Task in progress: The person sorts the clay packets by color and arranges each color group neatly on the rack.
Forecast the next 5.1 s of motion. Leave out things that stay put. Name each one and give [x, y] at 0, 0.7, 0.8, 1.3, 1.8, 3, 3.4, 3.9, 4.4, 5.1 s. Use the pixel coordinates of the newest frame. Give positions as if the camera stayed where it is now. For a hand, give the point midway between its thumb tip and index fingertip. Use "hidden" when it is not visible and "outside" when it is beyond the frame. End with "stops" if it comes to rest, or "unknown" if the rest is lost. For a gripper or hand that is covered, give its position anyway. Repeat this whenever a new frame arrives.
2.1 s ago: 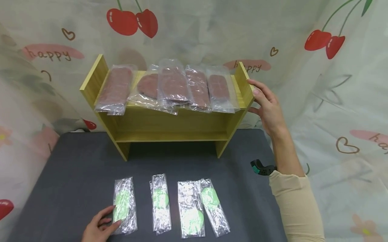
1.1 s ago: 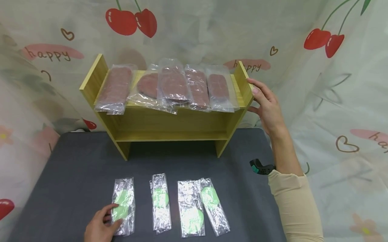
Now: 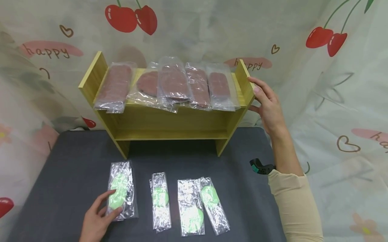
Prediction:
green oval clay packet: [122, 191] [129, 174] [128, 172] [125, 165] [121, 162] [136, 144] [136, 141] [136, 136] [136, 129] [136, 128]
left hand: [123, 195] [128, 181] [128, 179] [124, 172] [120, 169] [135, 149] [132, 147] [131, 145] [128, 141] [130, 149]

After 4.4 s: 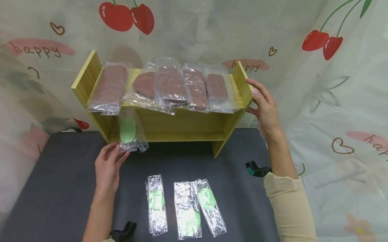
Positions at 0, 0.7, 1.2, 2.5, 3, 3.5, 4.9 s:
small round green clay packet: [156, 204] [156, 204] [156, 204] [156, 204] [157, 205] [157, 204] [156, 196]
left hand: [123, 143] [126, 151] [131, 170] [149, 200] [157, 201] [157, 198] [156, 192]

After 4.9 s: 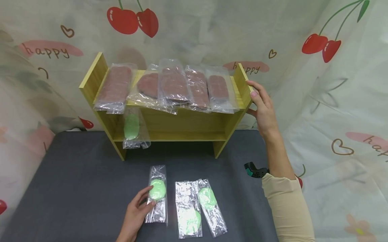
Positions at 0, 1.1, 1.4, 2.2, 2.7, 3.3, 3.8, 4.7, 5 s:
small round green clay packet: [157, 194] [161, 174] [161, 165] [160, 147] [157, 139] [160, 134] [160, 133] [158, 130] [162, 130]
left hand: [157, 191] [159, 174] [159, 166] [158, 149] [155, 141] [158, 139] [159, 136] [155, 135] [152, 134]

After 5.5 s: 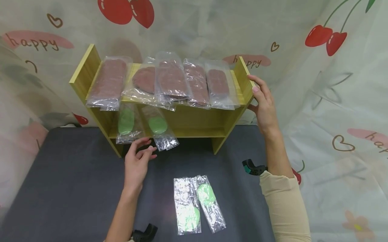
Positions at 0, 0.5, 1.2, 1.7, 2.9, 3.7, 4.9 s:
wide green clay packet: [187, 206] [187, 206] [187, 206] [187, 206] [189, 206] [192, 205] [185, 190]
left hand: [153, 142] [162, 149] [156, 156] [169, 179] [184, 206] [187, 207] [182, 195]

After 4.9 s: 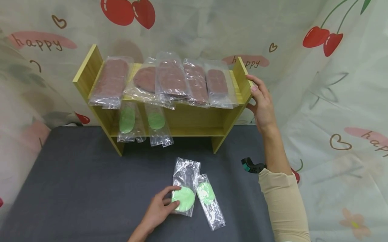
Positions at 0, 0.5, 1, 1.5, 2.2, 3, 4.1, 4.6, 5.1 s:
wide green clay packet: [185, 188] [189, 182] [190, 172] [191, 156] [186, 133] [186, 124] [183, 122] stops
left hand: [182, 193] [185, 190] [186, 181] [188, 169] [184, 143] [186, 131] [179, 129] stops

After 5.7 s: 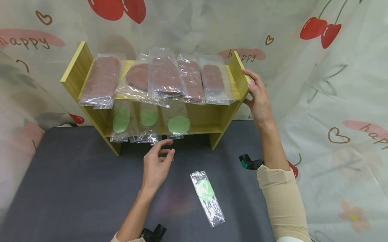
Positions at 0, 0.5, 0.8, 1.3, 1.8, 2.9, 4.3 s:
narrow green clay packet: [207, 198] [207, 198] [207, 198] [207, 198] [208, 199] [204, 196] [203, 178]
left hand: [175, 145] [183, 161] [187, 168] [196, 176] [202, 184] [200, 181] [198, 163]

